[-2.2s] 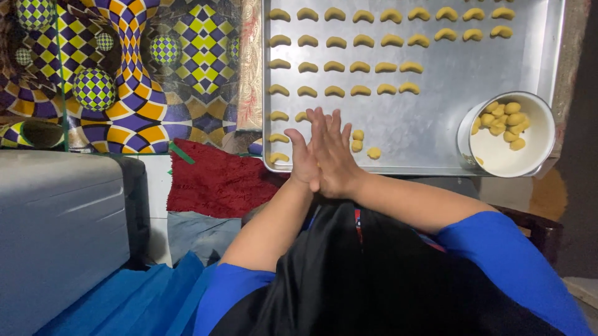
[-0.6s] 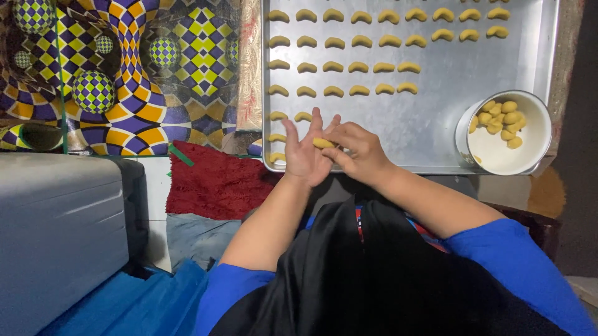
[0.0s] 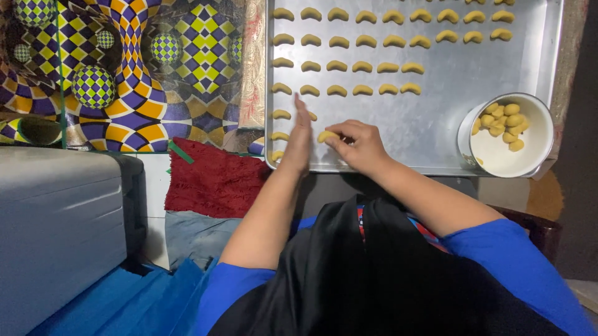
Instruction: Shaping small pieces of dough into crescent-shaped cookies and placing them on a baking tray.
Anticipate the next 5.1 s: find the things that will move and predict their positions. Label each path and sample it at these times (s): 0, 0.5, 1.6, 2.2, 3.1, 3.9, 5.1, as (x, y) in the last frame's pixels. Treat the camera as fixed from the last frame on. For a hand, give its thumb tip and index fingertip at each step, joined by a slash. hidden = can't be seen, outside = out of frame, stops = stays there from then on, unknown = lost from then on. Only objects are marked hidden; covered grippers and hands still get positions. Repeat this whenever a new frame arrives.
yellow dough piece: (327, 136) (307, 140) stops
yellow dough piece: (360, 134) (360, 134) hidden (359, 125) hidden (332, 150) hidden
left hand: (300, 107)/(297, 95) (258, 97)/(262, 92) (259, 99)/(263, 92) (262, 97)/(266, 92) (281, 115)/(334, 101) (282, 116)/(341, 103) (286, 118)/(335, 106)
right hand: (327, 139)/(326, 131) (308, 144)/(310, 135) (321, 140)/(328, 129) (355, 132)/(355, 120) (308, 153)/(321, 96) (317, 157)/(331, 98) (306, 182)/(317, 121)

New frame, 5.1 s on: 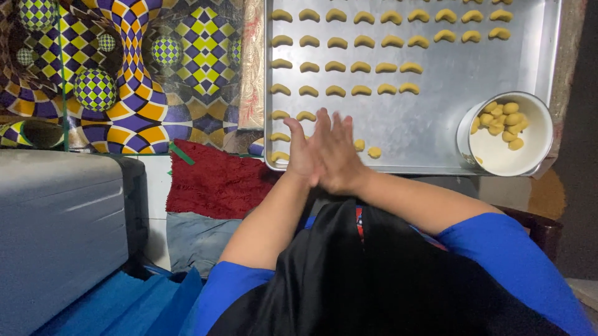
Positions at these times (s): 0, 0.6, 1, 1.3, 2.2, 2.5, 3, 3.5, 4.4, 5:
left hand: (285, 118)/(334, 106) (295, 120)/(345, 112) (285, 117)/(337, 104) (288, 120)/(332, 105) (286, 116)/(341, 111) (283, 122)/(340, 112) (302, 137)/(336, 116) (291, 134)/(324, 108) (283, 124)/(325, 97) (283, 122)/(326, 94)
right hand: (305, 181)/(317, 121) (320, 147)/(336, 91) (315, 146)/(334, 96) (305, 185)/(313, 124) (306, 174)/(308, 116) (323, 137)/(334, 87) (311, 140)/(331, 91) (310, 159)/(323, 111) (317, 197)/(320, 121) (321, 160)/(333, 97)

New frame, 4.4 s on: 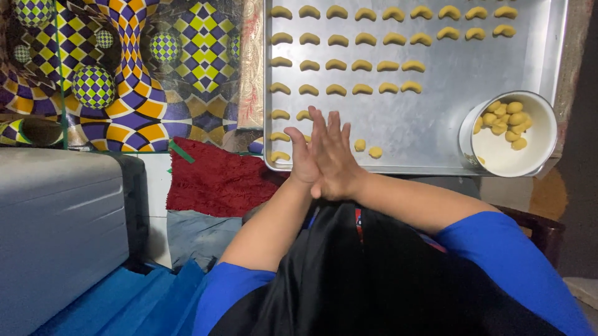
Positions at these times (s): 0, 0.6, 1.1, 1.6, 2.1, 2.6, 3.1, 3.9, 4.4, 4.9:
yellow dough piece: hidden (327, 150) (328, 148) (328, 147) (326, 140) (327, 142) (326, 138) (307, 156) (303, 158) (302, 158)
left hand: (282, 124)/(325, 97) (282, 123)/(326, 94) (282, 133)/(322, 108) (277, 118)/(337, 101) (281, 121)/(312, 105) (314, 116)/(318, 101) (295, 107)/(300, 97) (246, 100)/(257, 95) (250, 101)/(262, 96) (252, 101)/(264, 96)
right hand: (317, 199)/(320, 122) (320, 161)/(333, 97) (323, 150)/(339, 88) (323, 139)/(337, 86) (324, 145)/(322, 133) (326, 142)/(324, 135) (325, 142)/(325, 133) (310, 162)/(313, 153) (310, 161)/(309, 156) (308, 162)/(308, 156)

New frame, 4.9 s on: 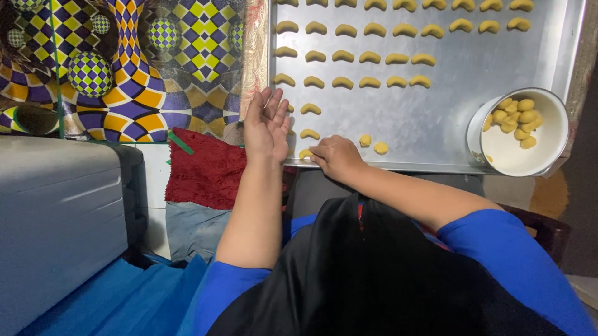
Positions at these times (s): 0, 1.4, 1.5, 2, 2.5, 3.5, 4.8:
left hand: (256, 94)/(268, 89) (257, 95)/(269, 88) (256, 95)/(268, 89) (299, 104)/(306, 101) (321, 119)/(363, 120) (303, 117)/(348, 111) (299, 117)/(340, 105)
right hand: (312, 158)/(311, 151) (311, 138)/(315, 123) (324, 132)/(328, 118) (362, 147)/(363, 136) (330, 155)/(330, 112) (314, 184)/(324, 123) (314, 179)/(325, 123)

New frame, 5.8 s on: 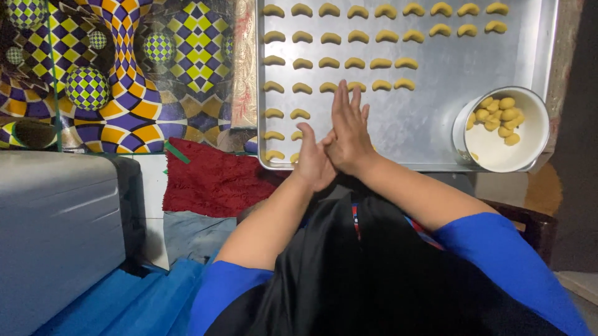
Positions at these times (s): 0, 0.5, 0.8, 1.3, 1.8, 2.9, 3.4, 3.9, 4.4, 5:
left hand: (292, 121)/(346, 115) (295, 120)/(343, 114) (277, 121)/(332, 105) (284, 119)/(343, 108) (280, 118)/(347, 112) (333, 143)/(336, 112) (300, 149)/(319, 114) (288, 123)/(334, 108) (281, 122)/(332, 108) (292, 124)/(341, 114)
right hand: (317, 139)/(335, 95) (313, 144)/(329, 102) (316, 166)/(325, 116) (320, 147)/(333, 100) (325, 150)/(338, 97) (303, 184)/(313, 120) (311, 164)/(319, 119) (302, 189)/(312, 129) (310, 176)/(319, 121) (321, 133)/(340, 93)

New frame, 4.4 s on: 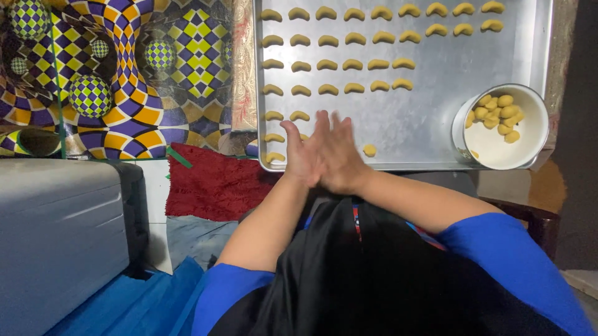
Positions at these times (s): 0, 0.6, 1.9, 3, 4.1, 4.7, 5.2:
left hand: (279, 123)/(330, 108) (290, 124)/(339, 114) (281, 127)/(325, 99) (286, 116)/(329, 97) (283, 123)/(339, 114) (299, 122)/(322, 111) (330, 124)/(321, 115)
right hand: (310, 176)/(317, 122) (320, 133)/(337, 93) (310, 146)/(333, 94) (301, 195)/(314, 117) (323, 149)/(336, 89) (329, 152)/(328, 139) (333, 151)/(332, 142)

